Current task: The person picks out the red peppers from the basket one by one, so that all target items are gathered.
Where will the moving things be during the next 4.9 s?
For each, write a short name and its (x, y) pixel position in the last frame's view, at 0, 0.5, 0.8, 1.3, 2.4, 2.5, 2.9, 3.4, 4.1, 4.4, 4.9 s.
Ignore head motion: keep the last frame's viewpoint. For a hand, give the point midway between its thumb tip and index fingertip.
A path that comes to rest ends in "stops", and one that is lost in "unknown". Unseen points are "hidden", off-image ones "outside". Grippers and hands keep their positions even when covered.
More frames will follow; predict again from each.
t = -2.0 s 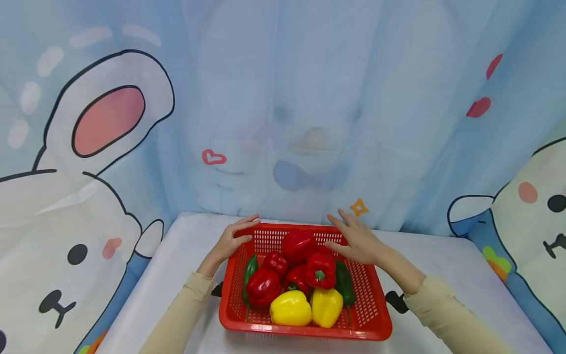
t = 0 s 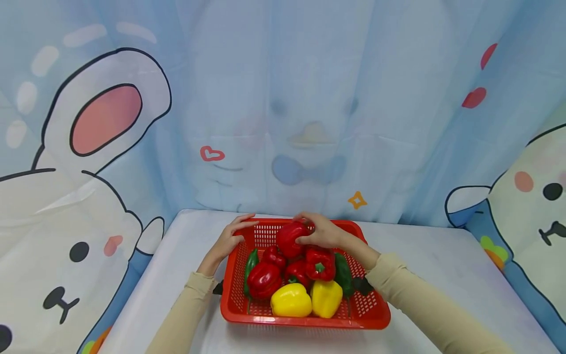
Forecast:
red bell pepper: (293, 239) (290, 242) (293, 243) (293, 243) (306, 225) (309, 223) (326, 217) (342, 214) (361, 212) (370, 213) (384, 222)
right hand: (310, 229) (307, 233) (304, 237) (304, 242) (318, 221) (322, 218) (340, 213) (356, 210) (376, 209) (385, 209) (398, 217)

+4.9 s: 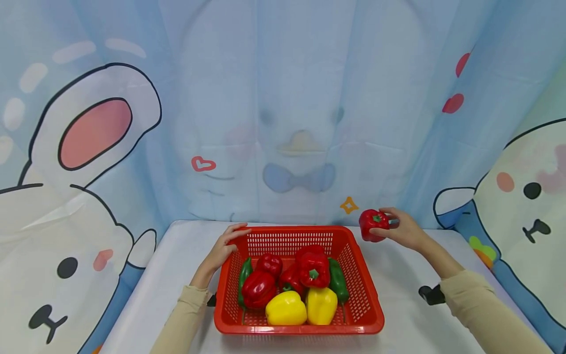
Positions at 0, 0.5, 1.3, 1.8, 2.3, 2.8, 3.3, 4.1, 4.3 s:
red bell pepper: (374, 225) (383, 234) (391, 244) stops
right hand: (388, 220) (397, 228) (406, 238) (406, 240) (406, 238) (399, 230) (367, 226) (331, 255) (327, 260)

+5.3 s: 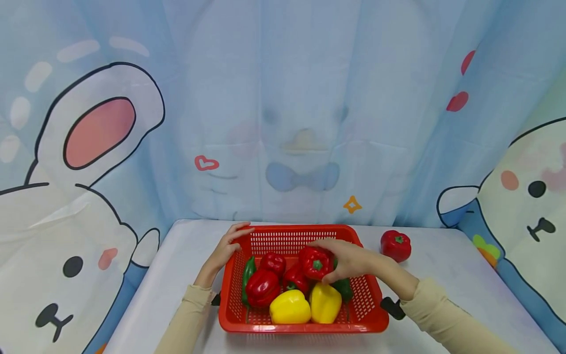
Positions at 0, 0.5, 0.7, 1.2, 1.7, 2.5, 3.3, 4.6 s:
red bell pepper: (316, 263) (326, 251) (334, 245) (365, 236) (394, 243) (408, 267) (406, 276) (406, 271)
right hand: (329, 259) (340, 246) (347, 240) (378, 232) (408, 237) (423, 262) (421, 268) (422, 262)

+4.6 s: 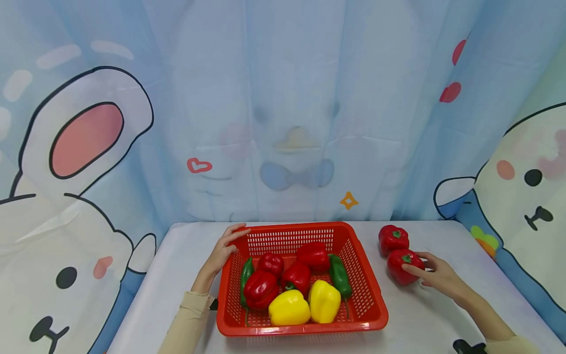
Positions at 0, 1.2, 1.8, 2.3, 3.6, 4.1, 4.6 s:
right hand: (421, 257) (425, 254) (428, 247) (400, 234) (306, 240) (287, 253) (286, 258)

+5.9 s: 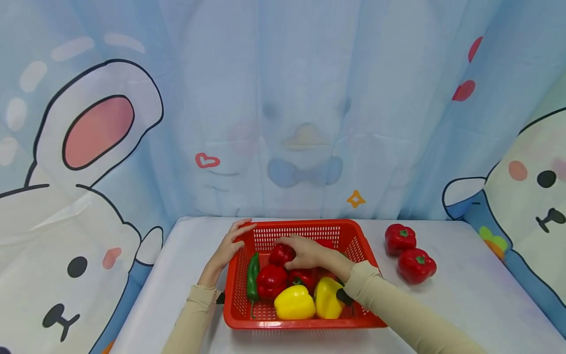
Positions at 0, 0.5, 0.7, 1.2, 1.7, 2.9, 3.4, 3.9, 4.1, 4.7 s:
red bell pepper: (282, 256) (279, 255) (280, 254) (284, 251) (285, 251) (281, 253) (292, 247) (321, 237) (339, 230) (391, 218)
right hand: (294, 252) (292, 250) (292, 246) (297, 246) (304, 251) (296, 245) (306, 240) (337, 231) (354, 225) (407, 215)

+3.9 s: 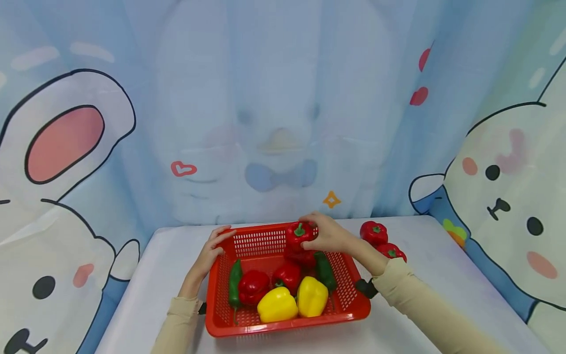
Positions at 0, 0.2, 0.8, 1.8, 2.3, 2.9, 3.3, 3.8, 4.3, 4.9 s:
red bell pepper: (300, 237) (317, 229) (363, 214) (406, 225) (403, 234) (403, 238) stops
right hand: (315, 230) (331, 224) (378, 212) (421, 221) (417, 231) (418, 236) (418, 233) (418, 226) (388, 218) (336, 217)

